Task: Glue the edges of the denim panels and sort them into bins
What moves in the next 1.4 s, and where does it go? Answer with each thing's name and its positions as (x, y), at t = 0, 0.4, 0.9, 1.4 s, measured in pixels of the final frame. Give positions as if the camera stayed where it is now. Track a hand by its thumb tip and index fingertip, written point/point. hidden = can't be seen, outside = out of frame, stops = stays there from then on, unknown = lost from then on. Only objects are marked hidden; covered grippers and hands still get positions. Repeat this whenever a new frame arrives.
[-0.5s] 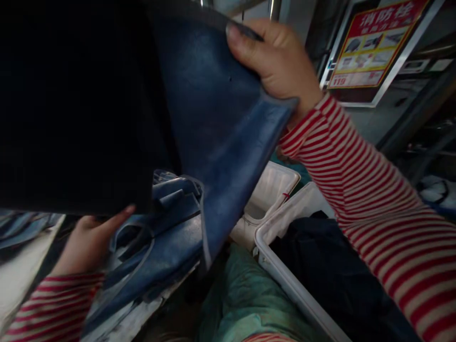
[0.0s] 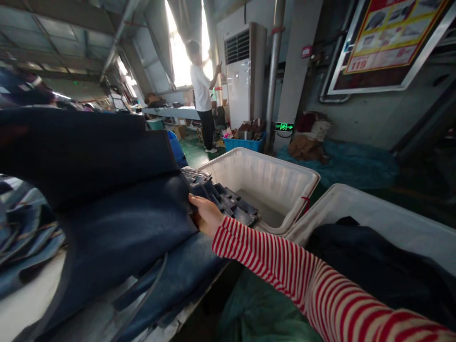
blue denim panel: (107, 204) (169, 222) (174, 221) (173, 218)
right hand: (188, 193)/(182, 196) (206, 223)/(207, 227) (208, 222)/(207, 225) (227, 214)/(220, 210)

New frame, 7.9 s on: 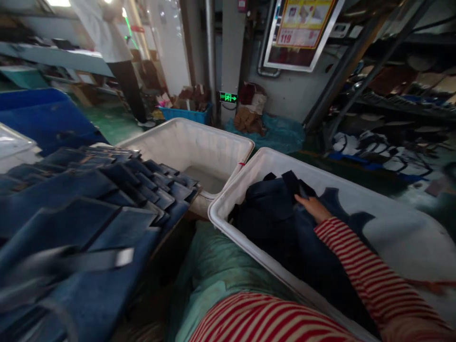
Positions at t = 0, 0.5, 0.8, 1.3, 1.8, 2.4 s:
dark denim panel with straps: (289, 214) (257, 215) (238, 216) (238, 216) (238, 216) hidden
right hand: (297, 196)/(296, 203) (246, 197)/(242, 185) (195, 214)/(188, 201) (176, 228)/(172, 221) (186, 228)/(182, 223) (192, 230)/(188, 221)

